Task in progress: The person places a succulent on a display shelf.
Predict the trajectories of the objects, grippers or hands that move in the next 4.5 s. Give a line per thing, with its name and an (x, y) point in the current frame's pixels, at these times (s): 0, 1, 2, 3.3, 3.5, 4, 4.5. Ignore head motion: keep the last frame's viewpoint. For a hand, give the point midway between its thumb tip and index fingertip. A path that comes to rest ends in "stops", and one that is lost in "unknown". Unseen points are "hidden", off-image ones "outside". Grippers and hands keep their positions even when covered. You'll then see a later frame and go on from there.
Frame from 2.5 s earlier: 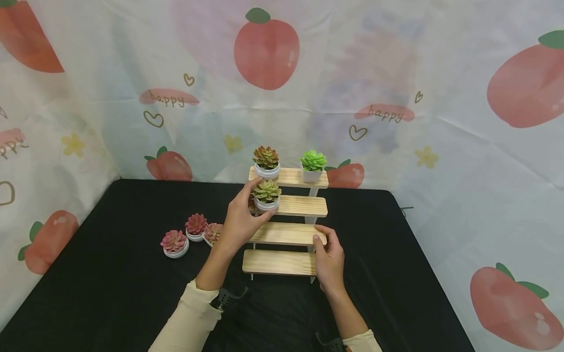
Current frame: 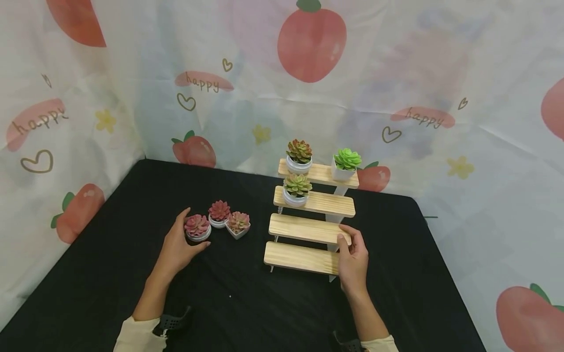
pink succulent in round white pot: (197, 228) (198, 229) (198, 222) (269, 223) (280, 223) (307, 223) (328, 217)
left hand: (209, 224) (208, 227) (210, 222) (280, 226) (291, 225) (317, 224) (337, 219)

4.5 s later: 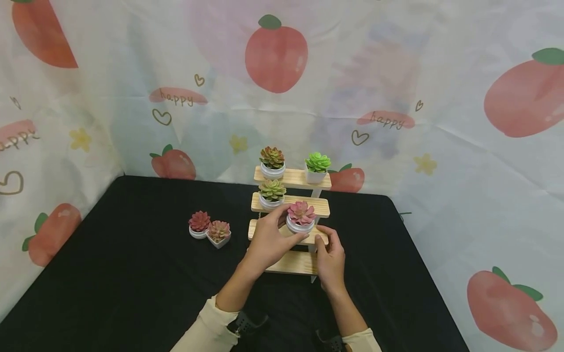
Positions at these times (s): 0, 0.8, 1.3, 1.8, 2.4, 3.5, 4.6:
pink succulent in round white pot: (300, 217) (313, 202) (316, 198) stops
left hand: (311, 219) (324, 205) (327, 200) (326, 198) (320, 201) (290, 224) (201, 228)

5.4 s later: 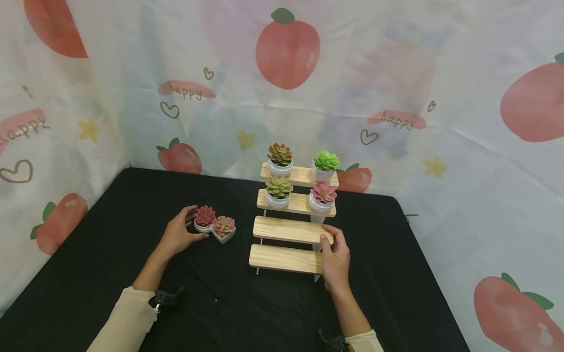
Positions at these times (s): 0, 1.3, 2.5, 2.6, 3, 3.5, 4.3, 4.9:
dark red succulent in round white pot: (204, 219) (196, 210) (236, 215) (240, 216) (253, 219) (265, 223) (271, 223) (272, 223)
left hand: (213, 220) (210, 213) (251, 218) (255, 219) (268, 222) (279, 228) (287, 227) (288, 226)

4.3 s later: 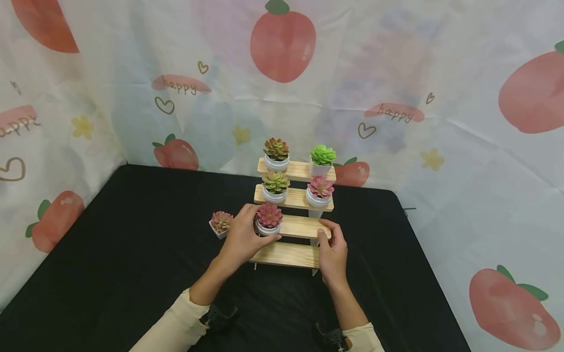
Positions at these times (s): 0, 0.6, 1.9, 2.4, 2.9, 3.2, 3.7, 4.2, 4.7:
left hand: (284, 222) (286, 222) (241, 219) (230, 222) stops

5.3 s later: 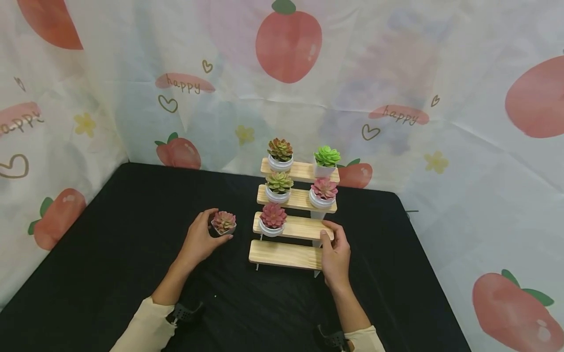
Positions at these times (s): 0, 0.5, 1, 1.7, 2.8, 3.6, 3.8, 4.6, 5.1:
pink-green succulent in square white pot: (224, 223) (224, 223) (224, 222) (223, 218) (231, 215) (247, 223) (256, 228) (275, 235) (294, 246)
left hand: (234, 223) (234, 224) (233, 224) (233, 219) (241, 218) (258, 225) (266, 230) (285, 239) (303, 247)

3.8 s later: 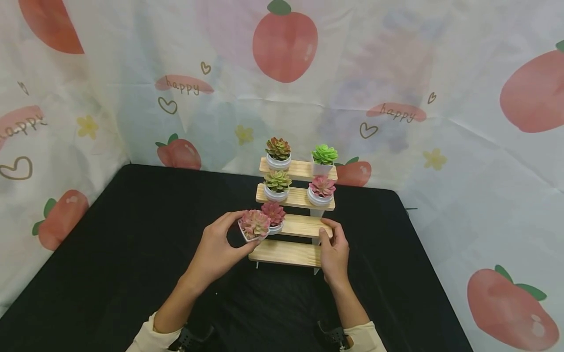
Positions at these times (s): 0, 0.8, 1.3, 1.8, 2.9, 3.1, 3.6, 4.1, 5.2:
pink-green succulent in square white pot: (255, 226) (274, 233) (293, 244) (308, 239) (319, 229) (320, 226) stops
left hand: (264, 228) (283, 236) (301, 244) (317, 239) (328, 227) (329, 225) (327, 221) (327, 219) (300, 244)

